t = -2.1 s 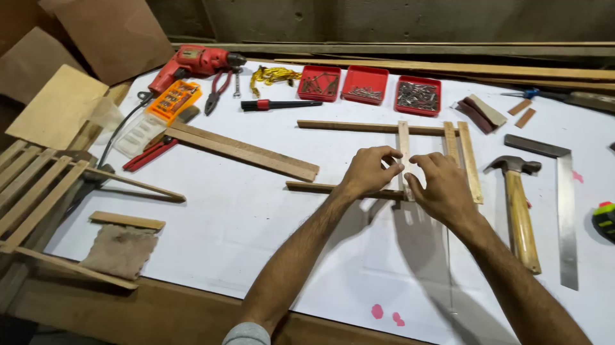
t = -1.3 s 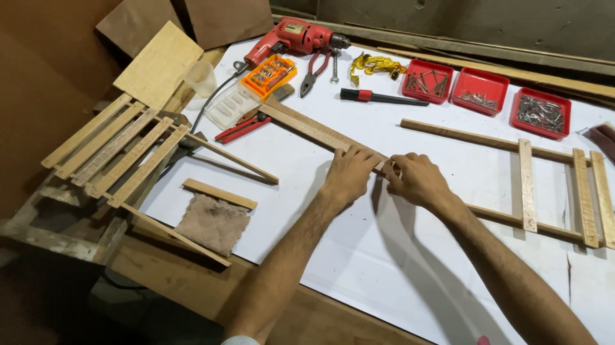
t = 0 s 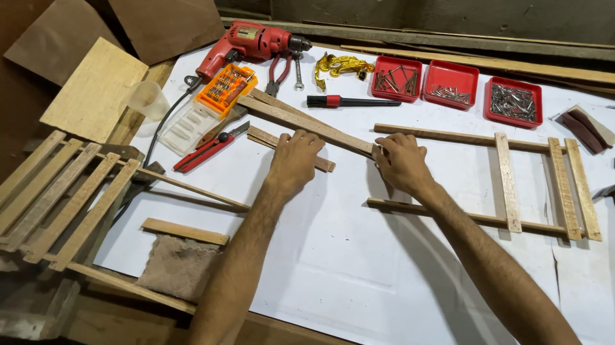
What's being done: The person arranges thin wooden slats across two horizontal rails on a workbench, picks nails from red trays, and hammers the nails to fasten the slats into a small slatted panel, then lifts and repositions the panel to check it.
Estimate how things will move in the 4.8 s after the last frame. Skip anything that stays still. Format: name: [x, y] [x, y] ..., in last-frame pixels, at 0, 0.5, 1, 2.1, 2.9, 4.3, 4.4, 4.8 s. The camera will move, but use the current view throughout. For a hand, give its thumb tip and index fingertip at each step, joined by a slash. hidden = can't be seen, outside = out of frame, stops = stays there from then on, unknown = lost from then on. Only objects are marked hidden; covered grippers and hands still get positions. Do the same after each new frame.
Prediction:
short thin wooden slat: [290, 151] [291, 164] [478, 215] [569, 194] stops
pair of long wooden strips: [315, 127] [329, 137] stops
left hand: [305, 158]/[320, 147] [308, 165]/[315, 155] [487, 192]/[480, 187] [558, 181]/[543, 166] [561, 181]/[547, 165] stops
right hand: [377, 157]/[378, 144] [335, 167]/[332, 156] [496, 172]/[490, 161] [544, 227]/[560, 225] [549, 226]/[565, 227] [547, 226]/[560, 222] stops

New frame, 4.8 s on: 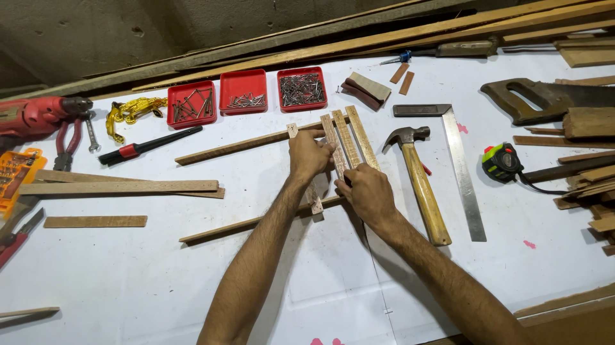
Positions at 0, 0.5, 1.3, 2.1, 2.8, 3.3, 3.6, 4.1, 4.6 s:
left hand: [334, 145]/[326, 134] [333, 146]/[324, 130] [345, 186]/[331, 147] stops
right hand: [337, 184]/[347, 179] [338, 179]/[343, 179] [351, 180]/[349, 170] [348, 177]/[347, 170] stops

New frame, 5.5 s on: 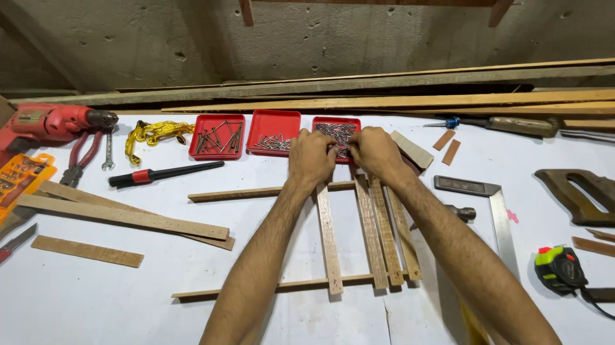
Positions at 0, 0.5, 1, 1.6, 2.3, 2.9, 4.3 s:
claw hammer with wooden handle: [461, 264] [461, 264] [461, 264] [461, 264] [448, 258] [456, 262] [453, 332]
left hand: [336, 150]/[335, 143] [337, 151]/[333, 143] [334, 150]/[333, 140] [354, 161]/[354, 155] [384, 262]/[384, 254] [380, 281]/[382, 271] [382, 282]/[385, 270]
right hand: [351, 146]/[350, 143] [348, 152]/[350, 146] [337, 151]/[345, 143] [359, 159]/[359, 157] [434, 261]/[459, 257] [456, 286]/[461, 286] outside

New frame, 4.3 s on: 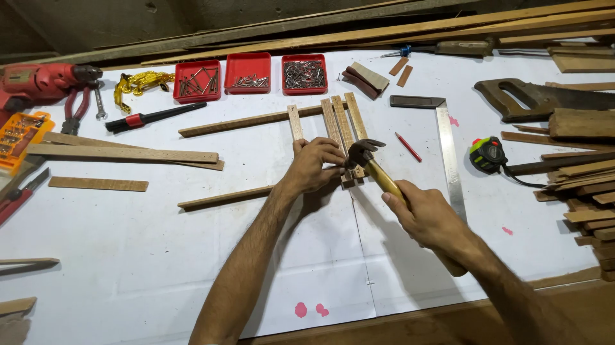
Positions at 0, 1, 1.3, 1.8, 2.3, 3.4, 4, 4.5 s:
claw hammer with wooden handle: [398, 197] [391, 196] [387, 194] [388, 200] [340, 190] [284, 183] stops
left hand: [344, 174]/[346, 165] [324, 160]/[332, 153] [320, 159]/[331, 152] [321, 161]/[333, 153] [287, 153]/[292, 142] [264, 122]/[263, 115] [281, 76]/[282, 66] [284, 76]/[281, 67]
right hand: [386, 195]/[390, 204] [382, 197]/[386, 196] [380, 197]/[383, 196] [376, 200]/[383, 204] [338, 209]/[344, 194] [288, 136]/[299, 129] [296, 82]/[290, 71] [291, 75]/[289, 69]

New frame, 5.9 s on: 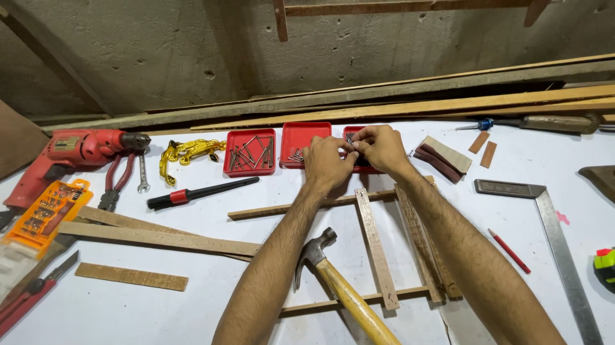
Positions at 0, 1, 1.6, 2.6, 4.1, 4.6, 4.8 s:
claw hammer with wooden handle: [343, 289] [354, 299] [406, 278] [458, 235] [443, 226] [453, 222] [453, 227]
left hand: [356, 156]/[350, 153] [308, 207]/[300, 205] [324, 207]/[319, 200] [397, 181]/[392, 178] [391, 187]/[388, 182] [396, 201]/[384, 180] [398, 202]/[384, 169]
right hand: [355, 143]/[356, 140] [310, 253]/[325, 240] [374, 235]/[376, 234] [433, 205]/[427, 197] [419, 193]/[415, 194] [433, 194]/[430, 184] [426, 198]/[422, 185]

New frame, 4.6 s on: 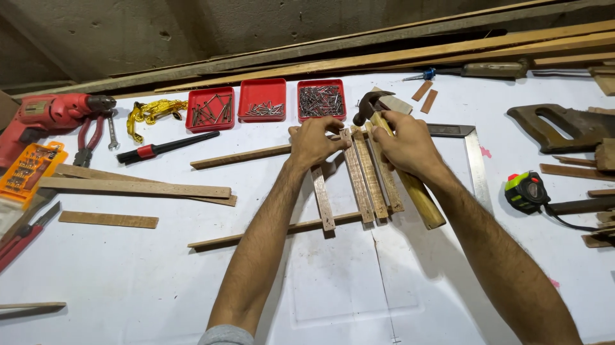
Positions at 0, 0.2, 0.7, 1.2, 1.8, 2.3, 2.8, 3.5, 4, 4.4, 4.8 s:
claw hammer with wooden handle: [400, 158] [398, 162] [392, 160] [391, 165] [397, 164] [444, 187] [439, 200] [432, 202] [432, 202] [432, 202] hidden
slatted wooden panel with two rails: [320, 187] [320, 187] [320, 187] [320, 187] [320, 187] [328, 187] [317, 189] [319, 196] [306, 188] stops
short thin wooden slat: [357, 175] [357, 175] [357, 175] [357, 175] [357, 175] [367, 178] [357, 180] [357, 187] [343, 178] stops
left hand: [351, 145]/[342, 127] [354, 146]/[341, 116] [356, 146]/[342, 118] [356, 146]/[343, 120] [356, 146]/[343, 120] [370, 167]/[345, 175] [349, 173]/[342, 179] [333, 186]/[323, 182] [182, 217]/[176, 211] [123, 235]/[115, 226] [115, 226]/[105, 228]
right hand: [377, 131]/[378, 124] [370, 134]/[369, 124] [369, 131]/[367, 131] [369, 137]/[367, 137] [374, 134]/[373, 134] [422, 163]/[432, 140] [422, 188]/[434, 162] [390, 184]/[393, 166] [212, 233]/[208, 218] [139, 224]/[143, 218] [143, 228]/[139, 220]

